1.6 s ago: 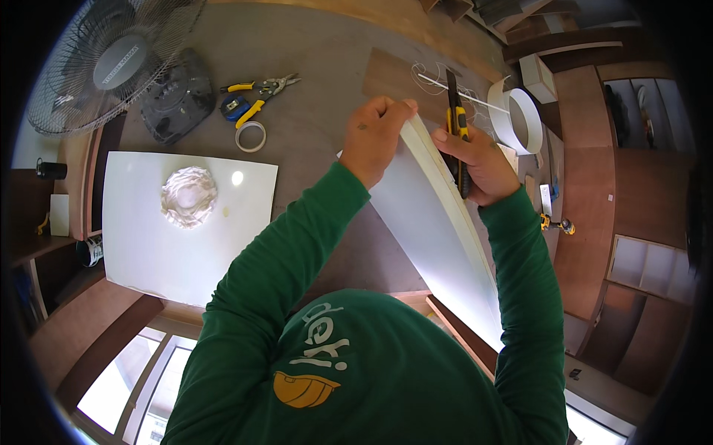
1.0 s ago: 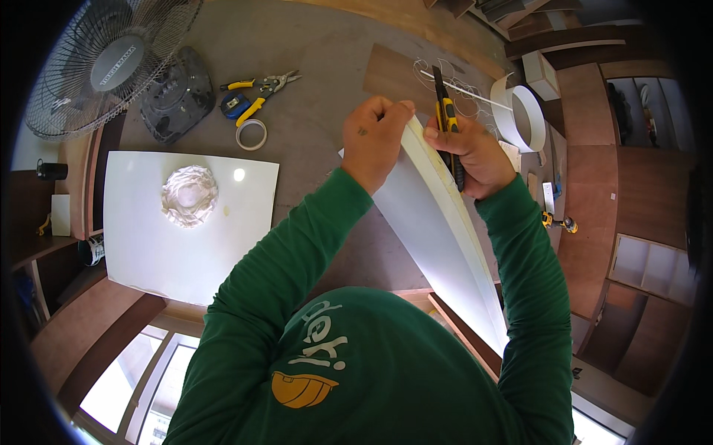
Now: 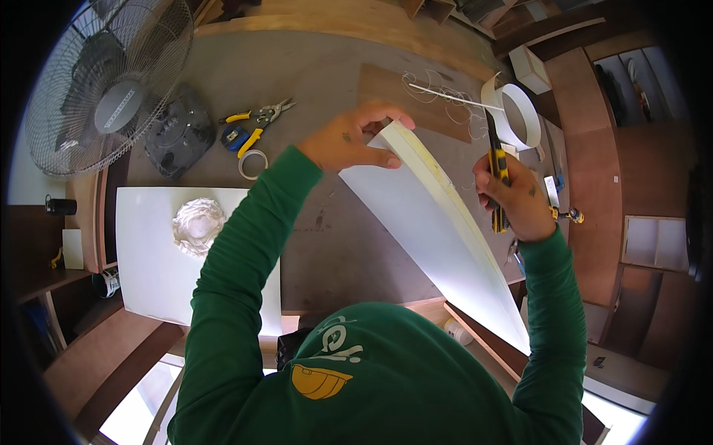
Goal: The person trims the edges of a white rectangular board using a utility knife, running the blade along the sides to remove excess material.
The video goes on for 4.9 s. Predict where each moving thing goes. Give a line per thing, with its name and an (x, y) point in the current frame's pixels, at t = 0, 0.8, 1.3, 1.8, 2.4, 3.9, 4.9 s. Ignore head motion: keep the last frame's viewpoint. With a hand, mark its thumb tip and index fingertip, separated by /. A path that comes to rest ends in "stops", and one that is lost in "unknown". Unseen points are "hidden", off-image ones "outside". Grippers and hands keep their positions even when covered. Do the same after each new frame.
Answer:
yellow and black utility knife: (499, 169) (487, 194) (446, 140) (439, 144) (440, 141) (443, 141) (429, 138)
left hand: (395, 167)/(410, 129) (397, 170)/(407, 143) (409, 163)/(417, 118) (412, 161)/(419, 125) (413, 160)/(418, 125) (416, 158)/(422, 121) (417, 155)/(418, 117)
right hand: (479, 176)/(480, 178) (467, 208)/(456, 185) (463, 169)/(453, 142) (458, 167)/(450, 146) (458, 165)/(455, 149) (461, 164)/(453, 143) (452, 160)/(449, 148)

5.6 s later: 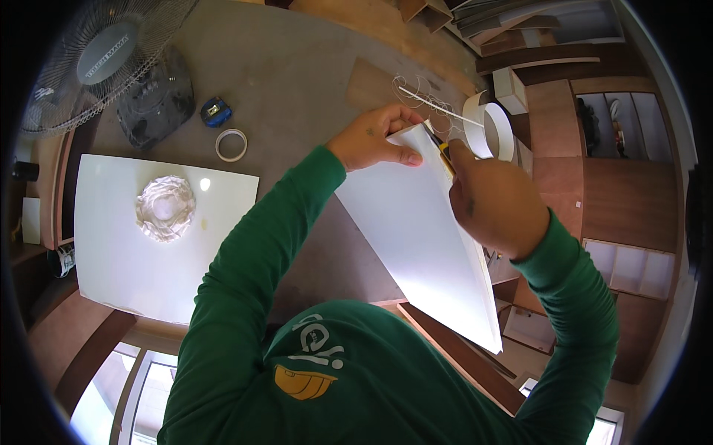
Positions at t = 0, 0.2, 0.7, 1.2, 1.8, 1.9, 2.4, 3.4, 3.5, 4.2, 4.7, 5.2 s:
white rectangular board with edge banding: (423, 234) (425, 232) (424, 233) (424, 233) (424, 224) (418, 219) (411, 213) (405, 217) (406, 217) (438, 260) stops
yellow and black utility knife: (447, 152) (450, 156) (452, 159) (448, 154) (491, 194) (489, 195) (482, 205) (473, 202) (474, 201) (491, 200) (500, 197) (494, 197)
left hand: (419, 161)/(421, 123) (419, 161)/(422, 124) (420, 158)/(423, 124) (422, 156)/(423, 125) (411, 155)/(417, 131) (414, 145)/(419, 131) (409, 123)/(405, 129) (408, 133)/(394, 137) (409, 133)/(397, 134) (475, 225)/(481, 213) (468, 214)/(480, 208) (469, 214)/(471, 208)
right hand: (463, 183)/(462, 164) (464, 189)/(466, 170) (468, 186)/(466, 170) (465, 183)/(464, 171) (487, 198)/(486, 169) (488, 194)/(482, 175) (485, 203)/(479, 184) (471, 208)/(472, 188) (471, 206)/(472, 187) (505, 202)/(494, 174) (523, 220)/(501, 168) (523, 220)/(494, 166)

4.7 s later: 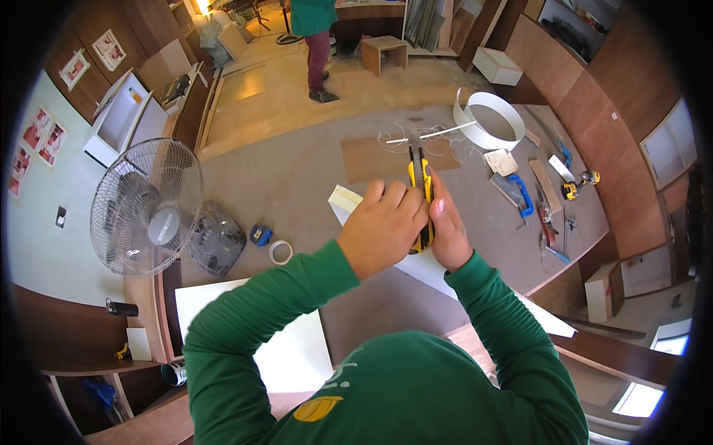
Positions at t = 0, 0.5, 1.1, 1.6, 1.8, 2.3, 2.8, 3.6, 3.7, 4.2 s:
white rectangular board with edge banding: (430, 268) (430, 268) (430, 268) (430, 268) (430, 268) (430, 268) (430, 268) (451, 264) (449, 263) (443, 262)
yellow and black utility knife: (420, 191) (420, 194) (415, 193) (413, 190) (404, 189) (402, 194) (426, 192) (511, 296) (499, 300) (494, 289)
left hand: (412, 220)/(415, 209) (418, 219)/(412, 214) (421, 217)/(402, 220) (420, 214)/(406, 236) (417, 211)/(413, 239) (420, 225)/(399, 242) (374, 222)/(381, 203) (375, 221)/(384, 199) (384, 226)/(397, 202) (414, 235)/(426, 218)
right hand: (439, 196)/(420, 166) (445, 195)/(420, 168) (440, 197)/(416, 172) (424, 209)/(416, 173) (417, 215)/(411, 175) (415, 221)/(407, 176) (437, 201)/(424, 170) (503, 301)/(514, 273) (494, 307)/(508, 272) (492, 297)/(507, 264)

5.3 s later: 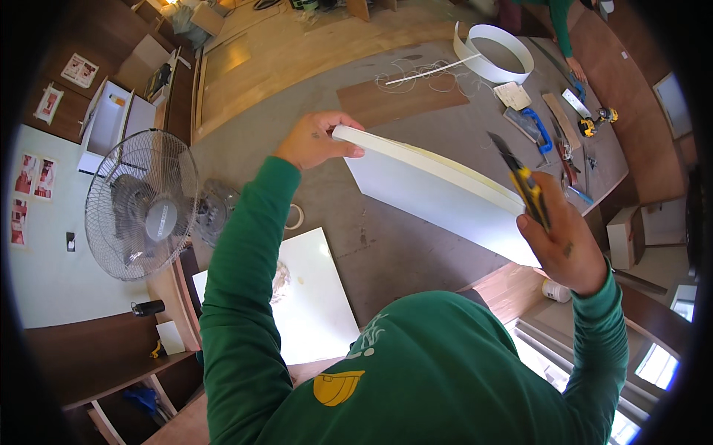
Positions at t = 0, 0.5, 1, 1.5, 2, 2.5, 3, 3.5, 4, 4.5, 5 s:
white rectangular board with edge banding: (443, 198) (434, 201) (420, 197) (415, 196) (412, 193) (414, 194) (410, 201) (413, 200) (415, 200) (418, 201) (426, 202)
yellow and black utility knife: (528, 189) (444, 165) (394, 147) (379, 144) (372, 139) (371, 143) (372, 148) (372, 145) (391, 152) (398, 157) (439, 172)
left hand: (359, 154)/(359, 133) (364, 159)/(363, 137) (369, 162)/(366, 136) (367, 165)/(368, 136) (367, 165)/(370, 136) (369, 166)/(370, 137) (368, 165)/(369, 129) (362, 161)/(364, 135) stops
right hand: (525, 219)/(527, 186) (463, 189)/(450, 153) (416, 171)/(400, 136) (402, 166)/(387, 134) (394, 160)/(378, 131) (393, 163)/(381, 132) (400, 166)/(385, 138) (392, 161)/(385, 139) (413, 169)/(399, 143) (426, 179)/(406, 145) (467, 197)/(447, 159)

